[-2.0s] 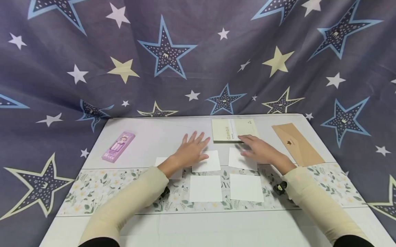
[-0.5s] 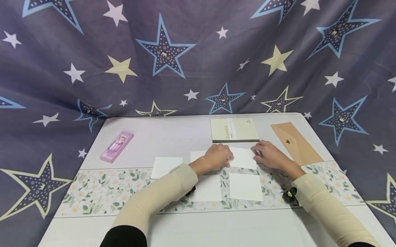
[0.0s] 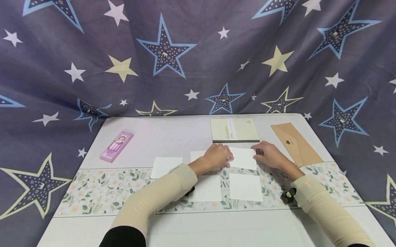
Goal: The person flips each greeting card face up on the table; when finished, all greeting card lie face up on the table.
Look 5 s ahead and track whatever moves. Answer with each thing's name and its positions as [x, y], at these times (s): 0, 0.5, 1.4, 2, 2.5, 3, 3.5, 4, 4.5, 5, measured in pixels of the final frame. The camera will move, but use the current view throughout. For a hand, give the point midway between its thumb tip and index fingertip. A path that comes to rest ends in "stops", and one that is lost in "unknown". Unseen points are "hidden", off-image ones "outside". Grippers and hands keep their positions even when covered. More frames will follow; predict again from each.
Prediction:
white calligraphy greeting card: [243, 158] [242, 155] [245, 144] [245, 153] [244, 154] stops
left hand: [228, 162] [227, 152] [229, 146] [231, 151] [230, 154] [229, 154] [231, 167] [233, 185] [232, 190] [233, 189]
right hand: [247, 152] [249, 148] [256, 141] [249, 148] [247, 150] [247, 152] [251, 162] [254, 174] [255, 178] [255, 179]

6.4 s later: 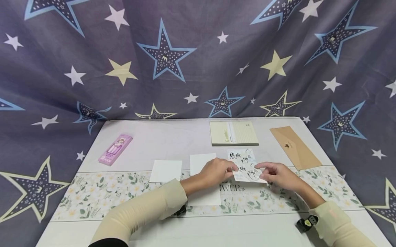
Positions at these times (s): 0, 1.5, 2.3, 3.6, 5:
white calligraphy greeting card: [249, 173] [251, 184] [249, 183] stops
left hand: [232, 171] [236, 182] [231, 179] [190, 163] [189, 164]
right hand: [253, 171] [253, 178] [249, 171] [215, 155] [211, 157]

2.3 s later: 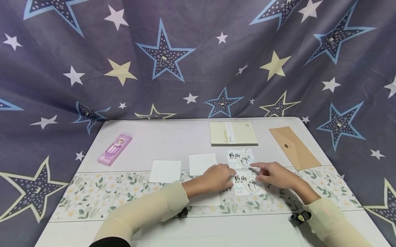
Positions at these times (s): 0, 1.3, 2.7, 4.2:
white calligraphy greeting card: [202, 163] [204, 164] [203, 164] [209, 152]
left hand: [230, 179] [190, 163] [189, 164] [193, 149]
right hand: [248, 171] [215, 155] [210, 157] [218, 153]

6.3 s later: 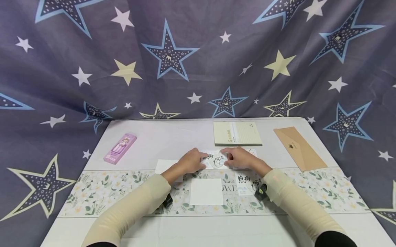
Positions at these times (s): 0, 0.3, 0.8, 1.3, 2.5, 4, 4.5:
white calligraphy greeting card: [207, 191] [207, 191] [207, 191] [207, 191] [206, 192] [214, 169] [216, 177]
left hand: [204, 160] [203, 160] [197, 162] [192, 178] [191, 187] [197, 168] [202, 173]
right hand: [218, 157] [218, 155] [218, 160] [216, 173] [215, 183] [220, 169] [220, 173]

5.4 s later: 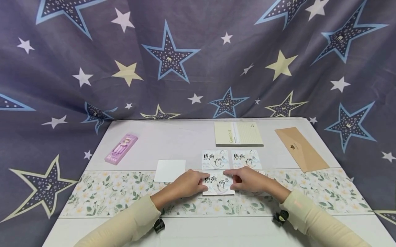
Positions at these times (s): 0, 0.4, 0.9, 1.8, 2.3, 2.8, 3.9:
left hand: [206, 181] [205, 181] [203, 180] [172, 168] [157, 169] [155, 170] [154, 167]
right hand: [222, 180] [221, 182] [221, 180] [194, 166] [182, 163] [181, 162] [177, 161]

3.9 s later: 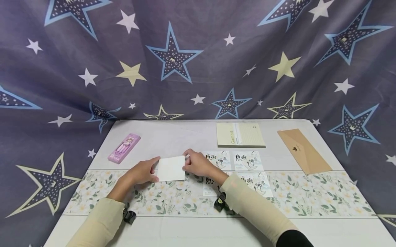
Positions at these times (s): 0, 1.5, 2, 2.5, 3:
white calligraphy greeting card: [170, 169] [182, 153] [186, 156] [187, 159] [186, 160]
left hand: [156, 167] [169, 152] [174, 153] [176, 155] [176, 156]
right hand: [179, 161] [190, 150] [191, 151] [192, 154] [192, 156]

